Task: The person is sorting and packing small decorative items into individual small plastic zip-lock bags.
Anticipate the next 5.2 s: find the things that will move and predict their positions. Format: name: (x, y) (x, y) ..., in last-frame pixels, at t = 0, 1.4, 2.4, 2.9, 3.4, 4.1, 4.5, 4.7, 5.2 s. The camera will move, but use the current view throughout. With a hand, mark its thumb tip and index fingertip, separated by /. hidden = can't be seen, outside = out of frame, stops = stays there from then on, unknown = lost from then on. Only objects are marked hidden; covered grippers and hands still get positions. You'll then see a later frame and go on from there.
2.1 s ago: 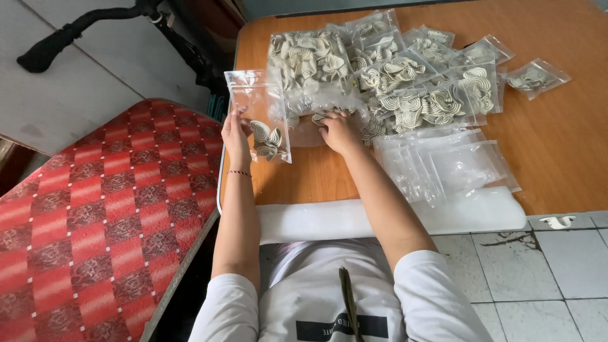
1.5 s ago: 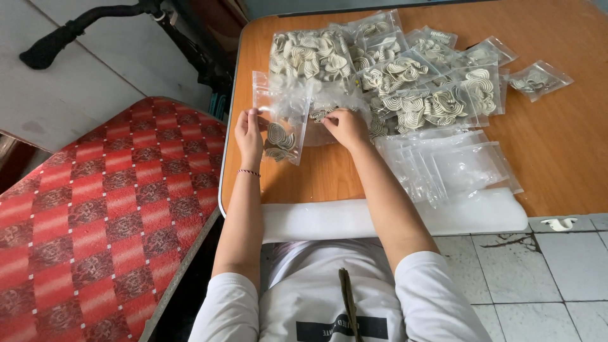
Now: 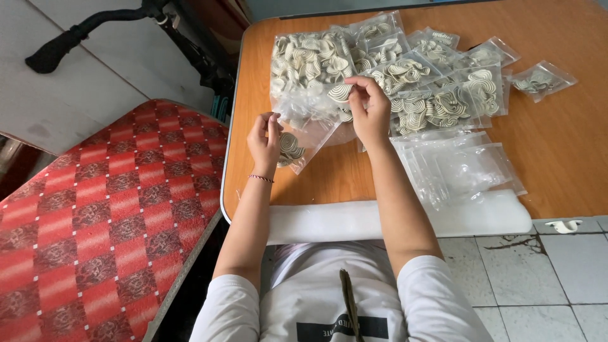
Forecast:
small clear zip-lock bag of spiral pieces: (305, 131) (306, 130) (307, 129) (294, 120) (292, 106) (300, 102) stops
striped spiral piece: (341, 93) (335, 98) (320, 121) (301, 128) (302, 115) hidden hidden hidden hidden
left hand: (271, 117)/(279, 116) (276, 119)/(283, 117) (277, 118)/(283, 116) (259, 115)/(269, 113) (278, 117)/(279, 110) (304, 139)/(297, 111) (302, 134)/(297, 117) (300, 133)/(297, 118) (298, 128)/(295, 118)
right hand: (354, 87)/(347, 81) (346, 94)/(348, 90) (333, 96)/(331, 94) (323, 111)/(326, 95) (306, 136)/(307, 125) (309, 127)/(314, 124) (308, 131)/(314, 131) (310, 130)/(313, 128) (310, 130)/(311, 126)

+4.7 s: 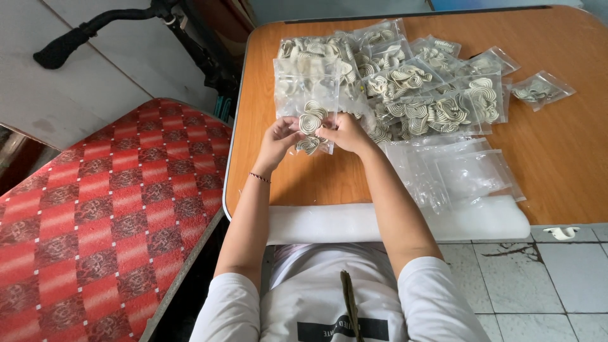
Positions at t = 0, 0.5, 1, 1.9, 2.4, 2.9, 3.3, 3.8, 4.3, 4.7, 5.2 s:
small clear zip-lock bag of spiral pieces: (308, 106) (306, 106) (307, 106) (303, 103) (303, 104) (306, 104) (307, 107) (299, 122) (292, 119) stops
left hand: (305, 136)/(301, 120) (303, 131)/(299, 120) (300, 128)/(300, 117) (303, 128)/(298, 114) (303, 128)/(299, 111) (304, 131)/(300, 113) (308, 130)/(305, 115) (302, 127)/(298, 117) (291, 121)/(290, 115) (290, 119)/(289, 114) (293, 123)/(284, 111)
right hand: (315, 133)/(317, 131) (315, 133)/(315, 128) (315, 130)/(318, 128) (320, 119)/(318, 120) (317, 120)/(314, 113) (317, 114)/(316, 109) (315, 114)/(312, 112) (311, 127)/(308, 124) (310, 126)/(307, 122) stops

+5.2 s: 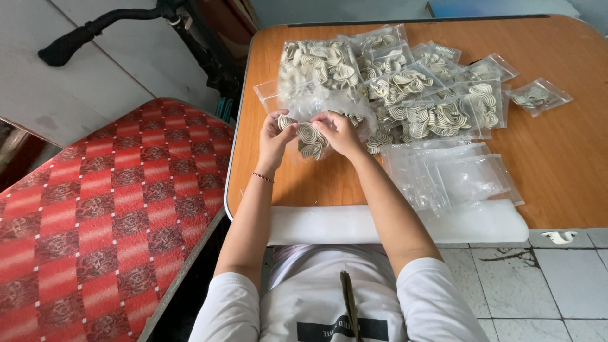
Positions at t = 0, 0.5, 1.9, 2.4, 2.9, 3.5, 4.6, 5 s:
small clear zip-lock bag of spiral pieces: (297, 117) (299, 120) (301, 117) (301, 120) (302, 115) (244, 98) stops
left hand: (296, 124)/(287, 113) (290, 119)/(288, 118) (292, 117)/(290, 122) (301, 129)/(290, 109) (306, 131)/(298, 114) (255, 115)/(245, 112) stops
right hand: (315, 123)/(313, 121) (315, 128)/(312, 125) (316, 125)/(313, 122) (316, 125)/(313, 122) (316, 119)/(313, 117) (334, 108)/(329, 112) (302, 121)/(312, 121) (305, 118)/(319, 121)

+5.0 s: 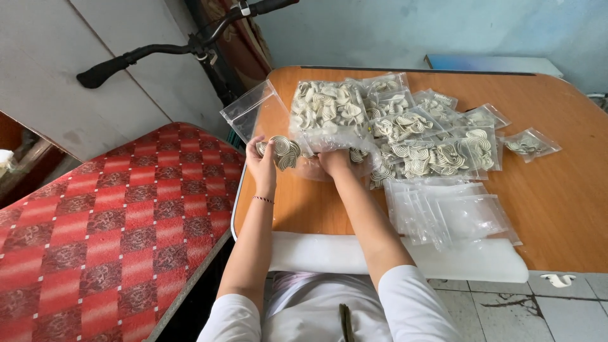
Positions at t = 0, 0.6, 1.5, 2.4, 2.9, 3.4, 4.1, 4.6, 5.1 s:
small clear zip-lock bag of spiral pieces: (262, 125) (272, 127) (278, 129) (260, 126) (269, 128) (262, 125) (262, 125) (253, 125) (265, 126)
left hand: (271, 143)/(261, 137) (282, 144)/(271, 138) (284, 146)/(275, 139) (271, 144)/(261, 138) (276, 146)/(267, 139) (272, 144)/(262, 138) (272, 143)/(262, 138) (264, 144)/(254, 140) (273, 144)/(264, 138)
right hand: (314, 150)/(327, 153) (323, 164)/(328, 162) (332, 157)/(334, 158) (328, 158)/(334, 160) (319, 155)/(324, 157) (326, 159)/(331, 161) (324, 155)/(328, 158) (331, 161)/(331, 164) (337, 166)/(336, 162)

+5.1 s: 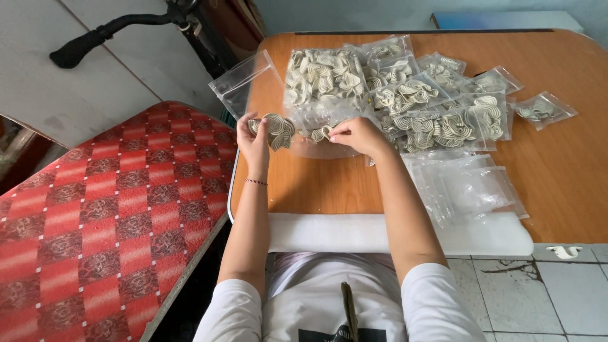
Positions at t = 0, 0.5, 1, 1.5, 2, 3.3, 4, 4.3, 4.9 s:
small clear zip-lock bag of spiral pieces: (254, 101) (301, 122) (319, 127) (325, 129) (326, 130) (321, 129) stops
curled striped spiral piece: (328, 132) (360, 97) (363, 102) (357, 107) (354, 109) (343, 102) stops
left hand: (264, 120)/(254, 114) (296, 135)/(292, 121) (306, 139)/(304, 125) (311, 142)/(310, 132) (318, 143)/(310, 139) (313, 142)/(313, 130) stops
right hand: (334, 141)/(332, 137) (361, 107)/(361, 84) (368, 101)/(369, 94) (364, 100)/(363, 99) (365, 99)/(367, 97) (352, 108)/(356, 85) (348, 109)/(357, 107) stops

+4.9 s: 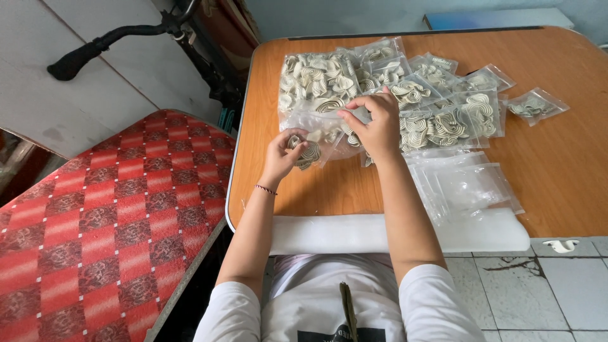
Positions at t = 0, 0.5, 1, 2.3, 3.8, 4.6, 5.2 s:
curled striped spiral piece: (330, 105) (325, 107) (326, 106) (316, 120) (322, 132) stops
right hand: (339, 111)/(349, 108) (336, 113)/(344, 111) (340, 111)/(348, 111) (318, 117)/(321, 112) (320, 114)/(321, 112) (311, 120)/(319, 119) (319, 121)/(320, 117)

